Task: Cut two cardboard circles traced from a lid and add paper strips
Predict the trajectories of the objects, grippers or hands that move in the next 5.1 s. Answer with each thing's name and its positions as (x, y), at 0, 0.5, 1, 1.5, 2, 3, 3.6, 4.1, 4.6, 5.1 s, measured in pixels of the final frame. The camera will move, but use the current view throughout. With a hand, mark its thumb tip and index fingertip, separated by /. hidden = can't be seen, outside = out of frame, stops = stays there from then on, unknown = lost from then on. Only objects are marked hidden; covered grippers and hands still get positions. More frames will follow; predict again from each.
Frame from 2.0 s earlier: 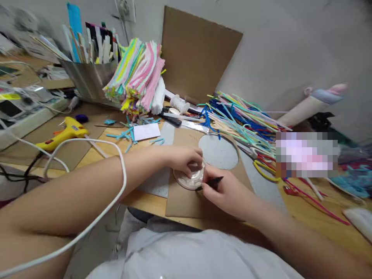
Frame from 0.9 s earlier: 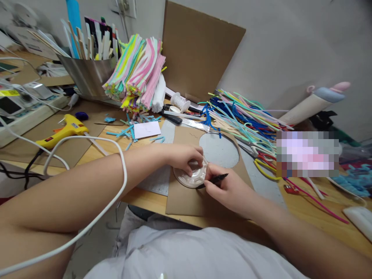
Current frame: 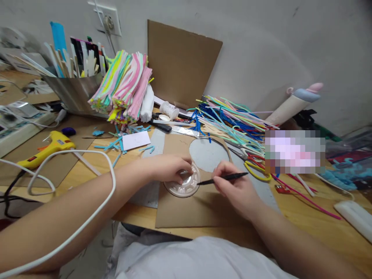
clear round plastic lid: (182, 179) (191, 173) (228, 200) (224, 199) (225, 195) (219, 195) stops
black pen: (223, 178) (256, 163) (267, 158) (247, 159) (248, 155) (245, 158) (228, 177) (225, 191) (222, 187) (223, 168)
black pen cap: hidden (147, 169) (147, 169) (147, 169) (147, 169) (147, 169) (177, 176) (200, 195) (199, 190) (204, 173)
left hand: (183, 182)/(195, 177) (184, 198)/(191, 161) (227, 239)/(226, 189) (213, 222)/(221, 210) (213, 215)/(229, 207) (218, 224)/(233, 209) (178, 177)/(176, 176) (199, 196)/(199, 198) (202, 193)/(204, 190) (210, 177)/(214, 177)
right hand: (213, 177)/(218, 182) (246, 157)/(240, 158) (259, 152)/(253, 151) (242, 155)/(236, 156) (242, 151)/(236, 153) (250, 152)/(233, 153) (241, 176)/(233, 174) (238, 191)/(233, 187) (241, 195)/(229, 178) (229, 163)/(215, 157)

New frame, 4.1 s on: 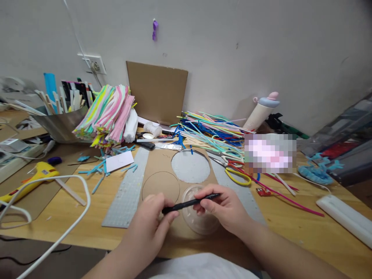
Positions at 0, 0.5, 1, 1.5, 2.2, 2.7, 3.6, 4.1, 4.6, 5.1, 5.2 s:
black pen: (193, 202) (189, 199) (188, 180) (221, 162) (229, 158) (228, 164) (183, 152) (182, 152) (185, 156) stops
black pen cap: (170, 209) (168, 205) (171, 188) (204, 168) (213, 164) (212, 169) (189, 156) (177, 149) (180, 153) (182, 156) (180, 157)
white marker with red tip: hidden hidden hidden hidden hidden hidden (186, 131) (195, 134) (168, 151) (193, 159) (193, 160)
white marker cap: hidden hidden hidden hidden hidden hidden (168, 141) (153, 168) (156, 176) stops
left hand: (172, 211)/(173, 213) (172, 208)/(175, 205) (178, 190)/(183, 190) (56, 66)/(59, 63) (91, 85)/(90, 81) unknown
right hand: (200, 201)/(197, 198) (202, 205)/(194, 189) (188, 176)/(181, 171) (222, 154)/(215, 161) (227, 152)/(222, 158) (227, 158)/(222, 163) (182, 149)/(181, 144) (182, 135)/(182, 143) (164, 154)/(165, 156) (188, 160)/(188, 158) (188, 164)/(187, 161)

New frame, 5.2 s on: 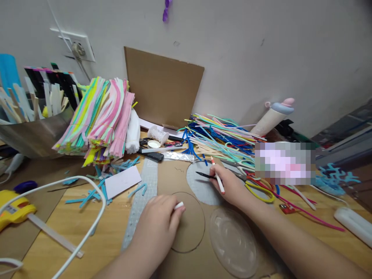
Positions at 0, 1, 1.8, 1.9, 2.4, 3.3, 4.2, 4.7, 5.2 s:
black pen: (208, 176) (190, 173) (191, 174) (193, 176) (208, 187) (234, 210) (138, 179) (146, 172) (146, 172)
black pen cap: (201, 174) (186, 169) (186, 170) (189, 173) (211, 205) (220, 224) (168, 195) (147, 183) (147, 183)
white marker with red tip: (218, 178) (200, 188) (200, 188) (200, 193) (225, 190) (295, 231) (281, 189) (276, 185) (261, 183)
white marker cap: (179, 205) (199, 223) (196, 212) (196, 214) (237, 199) (329, 268) (301, 199) (297, 189) (281, 182)
left hand: (181, 206)/(181, 214) (204, 219)/(202, 235) (199, 214)/(200, 233) (199, 216)/(199, 234) (206, 209)/(207, 222) (242, 244)/(236, 253) (142, 187)/(138, 188) (242, 254)/(249, 237) (258, 271)/(259, 241)
right hand: (212, 182)/(212, 180) (197, 201)/(193, 183) (202, 182)/(197, 194) (201, 183)/(198, 196) (207, 187)/(213, 184) (258, 217)/(268, 214) (271, 179)/(260, 184) (275, 177)/(254, 180) (258, 172)/(246, 184)

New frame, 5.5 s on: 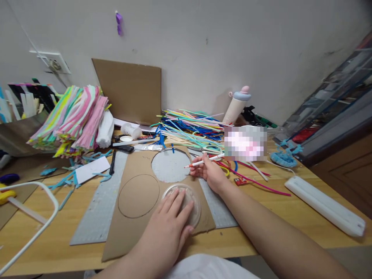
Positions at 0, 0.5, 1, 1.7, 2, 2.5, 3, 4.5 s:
white marker with red tip: (205, 161) (196, 163) (175, 170) (173, 169) (163, 180) (160, 189) (196, 175) (196, 231)
white marker cap: (219, 157) (210, 156) (184, 158) (175, 160) (167, 172) (165, 179) (204, 168) (210, 223)
left hand: (189, 226)/(194, 203) (205, 238)/(192, 202) (210, 241)/(192, 200) (209, 241)/(192, 199) (208, 242)/(194, 198) (207, 239)/(192, 201) (187, 222)/(188, 209) (184, 230)/(189, 212)
right hand: (202, 152)/(193, 162) (191, 158)/(191, 167) (169, 173)/(173, 176) (170, 174)/(171, 177) (160, 184)/(161, 188) (157, 193)/(158, 198) (189, 178)/(193, 183) (187, 229)/(190, 241)

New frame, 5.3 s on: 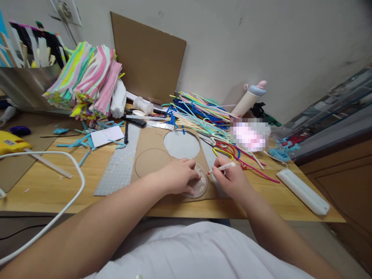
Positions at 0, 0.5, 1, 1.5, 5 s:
white marker with red tip: (221, 168) (214, 190) (199, 191) (205, 193) (184, 155)
white marker cap: (230, 165) (219, 190) (212, 190) (216, 190) (193, 149)
right hand: (213, 167)/(218, 174) (209, 188)/(213, 197) (191, 190)/(192, 199) (194, 191)/(197, 201) (180, 156)/(182, 160)

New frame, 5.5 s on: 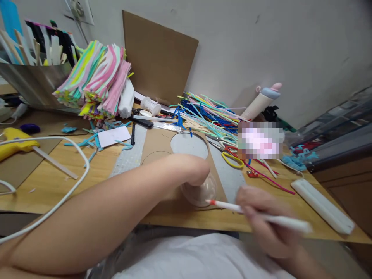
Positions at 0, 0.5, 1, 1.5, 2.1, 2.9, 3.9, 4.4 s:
white marker with red tip: (256, 215) (201, 203) (231, 208) (223, 206) (224, 203) (242, 162) (215, 152) (234, 196)
white marker cap: (294, 225) (215, 213) (251, 207) (244, 207) (246, 203) (263, 163) (225, 145) (245, 203)
left hand: (204, 187)/(201, 183) (204, 188)/(201, 184) (193, 190)/(193, 190) (195, 200)/(194, 194) (196, 195)/(197, 191) (201, 194)/(200, 191) (209, 202)/(209, 183) (208, 201)/(209, 183)
right hand: (246, 205)/(246, 215) (196, 199)/(194, 206) (222, 200)/(228, 214) (218, 200)/(219, 211) (220, 198)/(221, 208) (236, 160)/(234, 163) (211, 151)/(215, 156) (226, 190)/(232, 200)

